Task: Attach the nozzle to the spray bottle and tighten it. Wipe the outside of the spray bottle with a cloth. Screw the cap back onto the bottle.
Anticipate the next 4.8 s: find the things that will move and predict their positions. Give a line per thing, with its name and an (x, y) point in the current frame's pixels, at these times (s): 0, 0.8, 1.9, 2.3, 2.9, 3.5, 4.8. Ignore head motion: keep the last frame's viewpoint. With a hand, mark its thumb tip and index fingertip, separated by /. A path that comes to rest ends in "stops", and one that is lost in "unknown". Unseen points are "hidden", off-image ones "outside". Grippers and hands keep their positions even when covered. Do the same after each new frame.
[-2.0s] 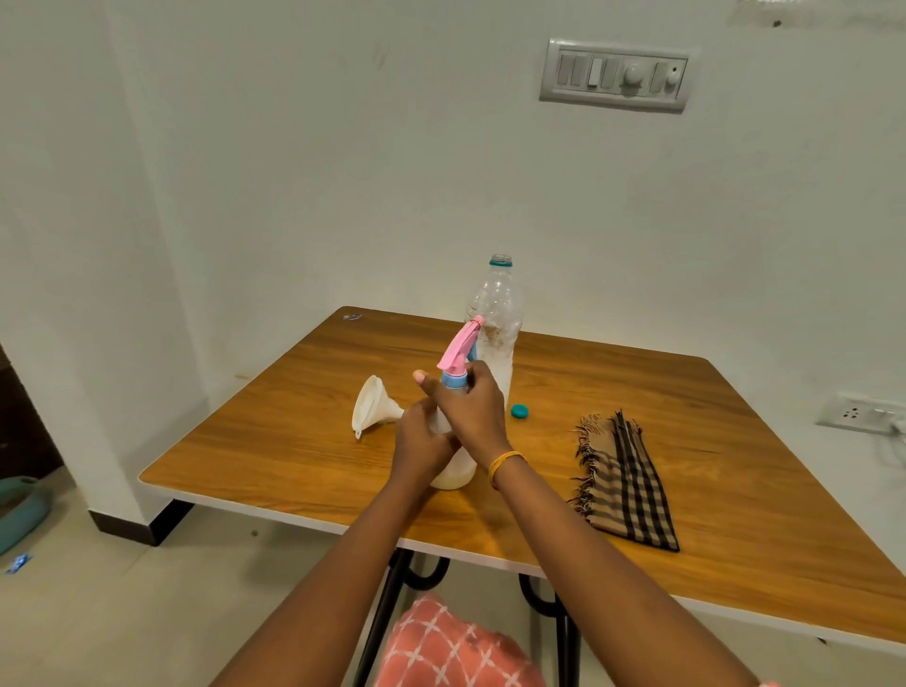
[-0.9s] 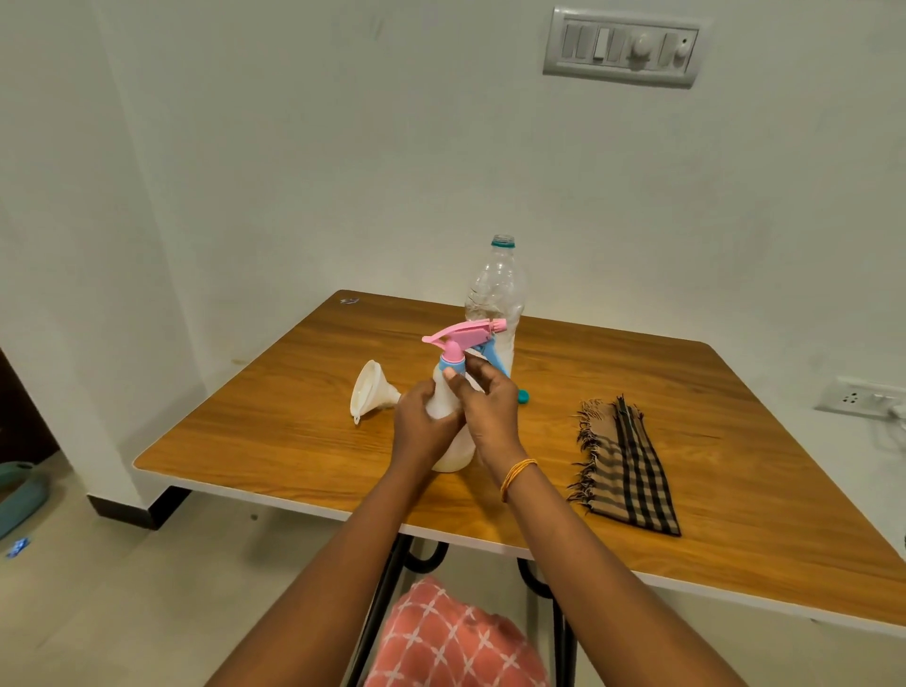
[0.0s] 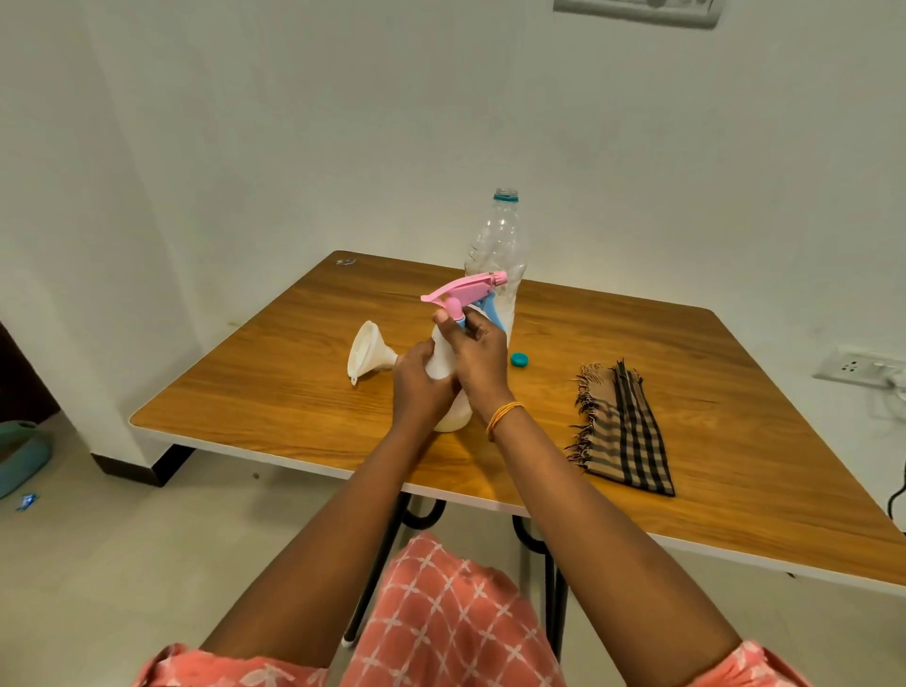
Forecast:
white spray bottle: (449, 391) (485, 389) (485, 401) (486, 406) (487, 397) (476, 384) (439, 332)
pink and blue spray nozzle: (466, 292) (503, 301) (498, 304) (499, 311) (499, 305) (489, 294) (445, 256)
checkered fringed cloth: (620, 429) (571, 414) (462, 373) (532, 415) (567, 396) (597, 448) (620, 421)
left hand: (461, 359)/(446, 348) (500, 414)/(462, 353) (483, 417)/(472, 392) (503, 429)/(464, 359) (499, 422)/(456, 352) (484, 412)/(442, 342) (459, 363)/(404, 316)
right hand: (437, 314)/(439, 310) (563, 385)/(563, 397) (471, 381)/(474, 368) (526, 348)/(514, 338) (585, 384)/(571, 376) (584, 388)/(587, 381) (525, 359)/(512, 346)

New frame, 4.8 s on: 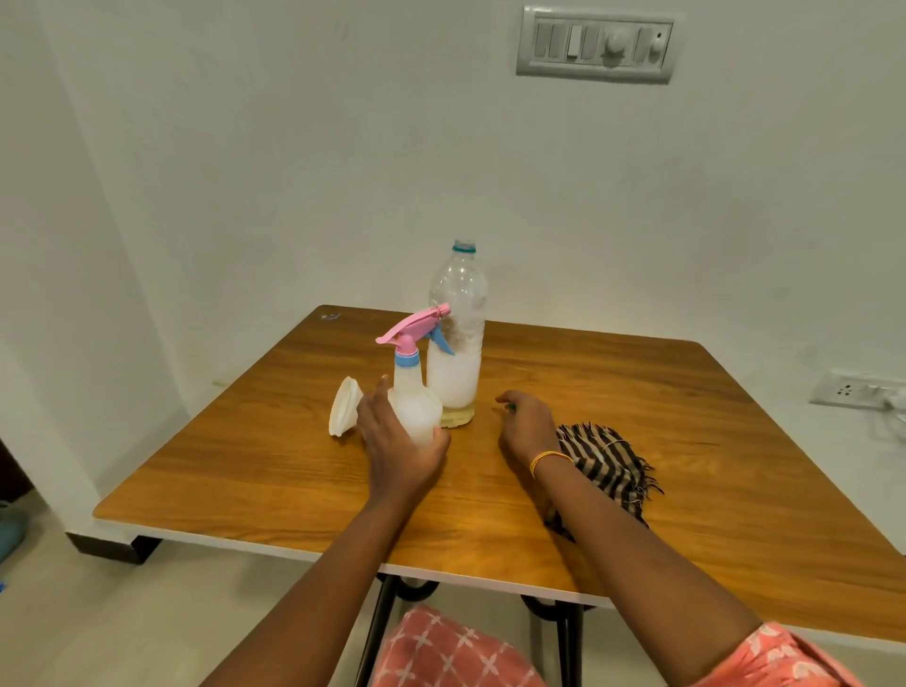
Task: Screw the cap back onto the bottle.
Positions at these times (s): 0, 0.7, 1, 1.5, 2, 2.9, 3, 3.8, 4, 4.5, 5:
teal bottle cap: hidden (502, 287) (494, 257) (540, 248) (543, 258) stops
tall clear plastic bottle: (457, 337) (457, 337) (464, 333) (516, 352) (534, 365) (533, 365) (532, 365) (529, 367) (531, 362) (525, 363) (523, 362)
left hand: (444, 424)/(384, 378) (474, 301)/(434, 260) (489, 265)/(463, 253) (543, 274)/(527, 257) (559, 290)/(547, 268) (560, 313)/(539, 274) (560, 314)/(544, 276) (567, 321)/(531, 283) (553, 394)/(514, 340) (456, 446)/(458, 437) (365, 429)/(345, 413)
right hand: (514, 411)/(500, 398) (485, 290)/(499, 276) (487, 255)/(496, 250) (539, 251)/(535, 236) (550, 260)/(534, 248) (531, 264)/(528, 250) (537, 265)/(528, 246) (524, 261)/(537, 239) (517, 307)/(533, 294) (487, 426)/(531, 385) (483, 432)/(532, 395)

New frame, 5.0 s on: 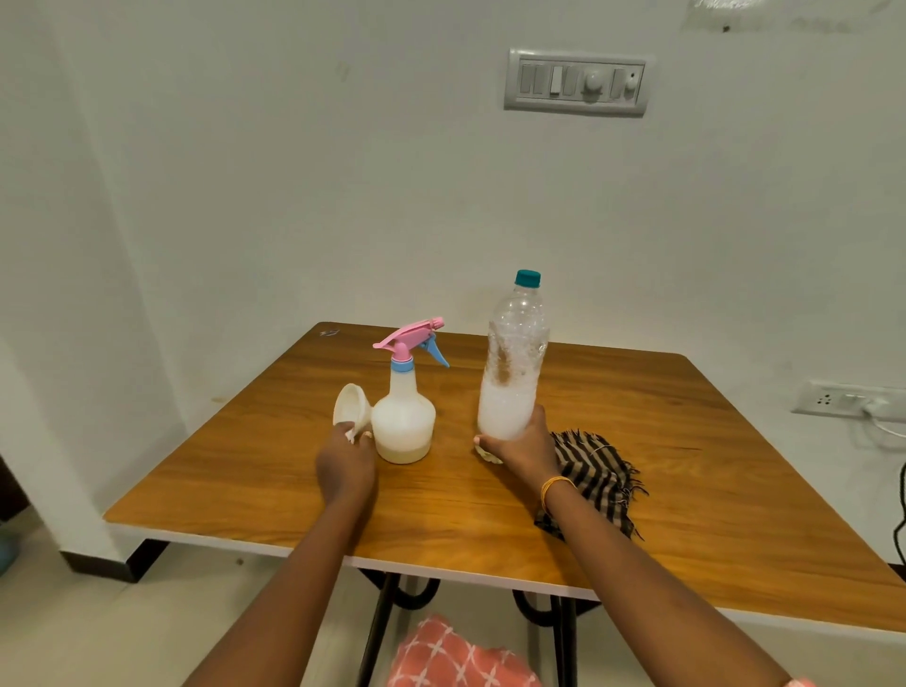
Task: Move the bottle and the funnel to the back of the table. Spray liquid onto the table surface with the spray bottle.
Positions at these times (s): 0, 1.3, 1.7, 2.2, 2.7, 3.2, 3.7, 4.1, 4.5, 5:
white spray bottle: (402, 419) (402, 419) (402, 419) (402, 419) (402, 419) (402, 419) (427, 429) (499, 461) (544, 476) (556, 476)
pink and blue spray nozzle: (409, 340) (409, 340) (409, 340) (409, 340) (409, 340) (409, 340) (438, 341) (486, 355) (510, 371) (512, 384)
teal bottle cap: (527, 278) (609, 247) (577, 243) (581, 237) stops
tall clear plastic bottle: (512, 371) (577, 346) (569, 311) (567, 292) stops
white plastic funnel: (353, 409) (482, 401) (505, 343) (490, 328) (482, 329) stops
left hand: (364, 437)/(345, 423) (501, 423)/(493, 416) (509, 354)/(502, 352) (501, 347)/(486, 339) (524, 385)/(510, 371) (408, 450)/(414, 453) (388, 433)/(392, 406) (391, 428)/(376, 403) (393, 428)/(379, 410) (398, 432)/(385, 414)
right hand: (476, 438)/(522, 403) (527, 415)/(574, 388) (540, 366)/(572, 348) (541, 347)/(570, 332) (546, 375)/(562, 360) (423, 385)/(464, 348) (413, 383)/(453, 345) (458, 389)/(450, 383) (488, 384)/(484, 391) (490, 392)/(500, 418)

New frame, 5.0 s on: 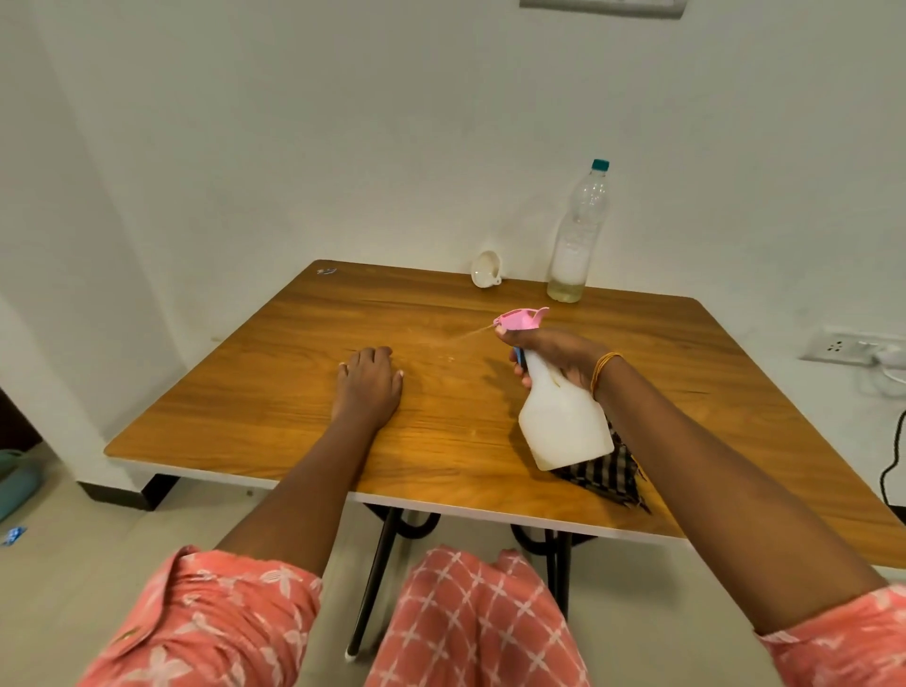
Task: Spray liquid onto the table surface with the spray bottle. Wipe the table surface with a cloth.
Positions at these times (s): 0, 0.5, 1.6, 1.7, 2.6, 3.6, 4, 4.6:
white spray bottle: (562, 416) (579, 417) (517, 392) (493, 384) (450, 311) (441, 262) stops
pink and blue spray nozzle: (521, 322) (552, 317) (523, 286) (506, 280) (453, 235) (437, 202) stops
checkered fringed cloth: (609, 470) (609, 470) (609, 470) (609, 470) (609, 470) (609, 470) (629, 410) (618, 368)
left hand: (400, 371)/(387, 354) (398, 371)/(384, 355) (404, 369)/(390, 352) (403, 368)/(389, 352) (433, 336)/(428, 297) (475, 351)/(468, 316) (514, 404)/(510, 379) (512, 403)/(510, 381)
right hand: (497, 331)/(506, 358) (526, 323)/(531, 349) (493, 291)/(503, 292) (472, 290)/(481, 283) (426, 321)/(468, 291) (495, 330)/(504, 309) (552, 401)/(588, 395) (590, 349)/(589, 361)

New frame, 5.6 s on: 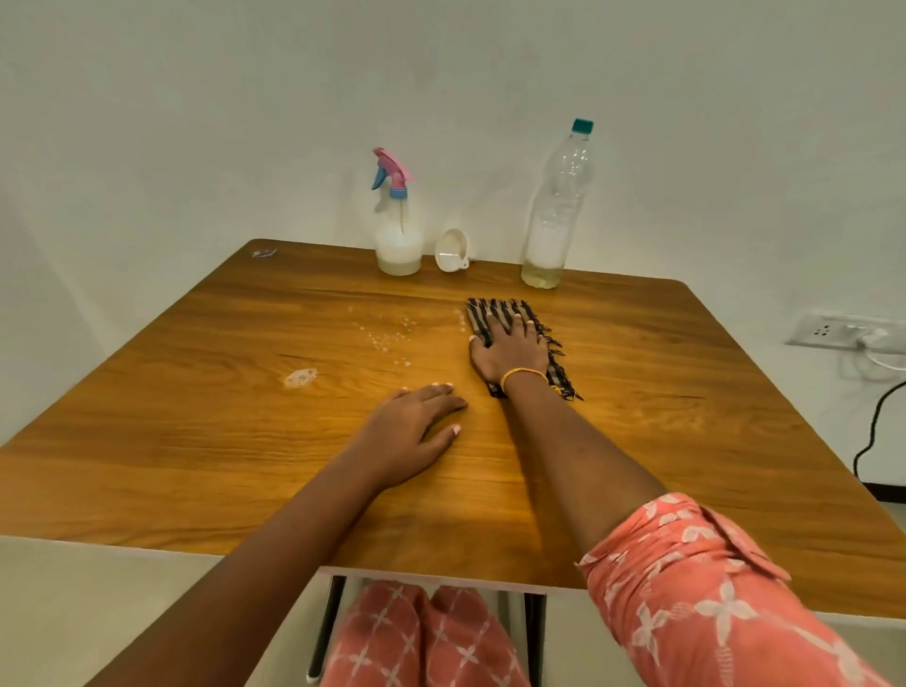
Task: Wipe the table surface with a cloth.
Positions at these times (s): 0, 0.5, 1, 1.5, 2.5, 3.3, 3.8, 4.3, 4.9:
checkered fringed cloth: (515, 340) (506, 322) (402, 313) (331, 368) (342, 458) (494, 323) (379, 470) (415, 517) (617, 338)
left hand: (459, 424)/(468, 394) (411, 399)/(416, 359) (216, 377)/(220, 347) (212, 391)/(220, 357) (266, 450)/(264, 418) (349, 347)/(353, 324) (342, 359)/(361, 340) (399, 381)/(411, 371) (472, 346)/(475, 327)
right hand: (475, 337)/(495, 316) (471, 313)/(475, 298) (367, 312)/(364, 297) (289, 384)/(273, 364) (370, 421)/(354, 430) (459, 304)/(457, 303) (353, 497)/(326, 488) (464, 470)/(436, 480) (610, 299)/(597, 314)

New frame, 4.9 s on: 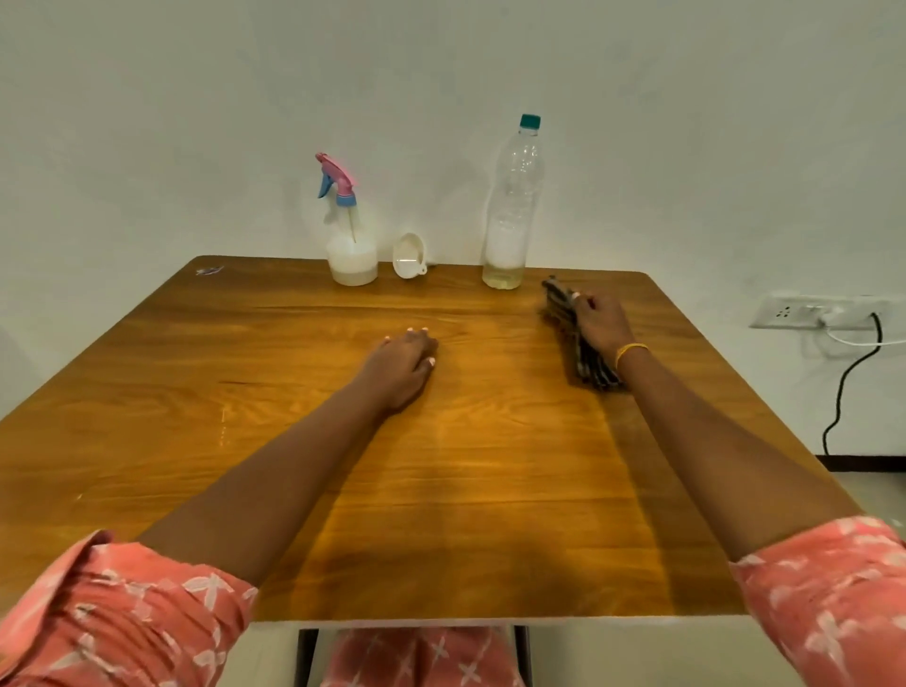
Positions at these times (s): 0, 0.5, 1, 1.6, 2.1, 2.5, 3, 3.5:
checkered fringed cloth: (580, 337) (503, 401) (471, 647) (579, 556) (586, 467) (606, 327) (606, 261) (588, 259)
left hand: (431, 356)/(433, 336) (419, 368)/(428, 349) (465, 416)/(470, 394) (528, 471)/(523, 466) (515, 417)/(513, 403) (551, 315)/(542, 312) (568, 266)/(565, 240) (581, 268)/(563, 244)
right hand: (568, 298)/(557, 314) (468, 390)/(454, 388) (471, 629)/(441, 626) (602, 483)/(587, 504) (668, 500)/(648, 471) (657, 318)/(660, 314) (646, 259)/(642, 250) (633, 281)/(626, 270)

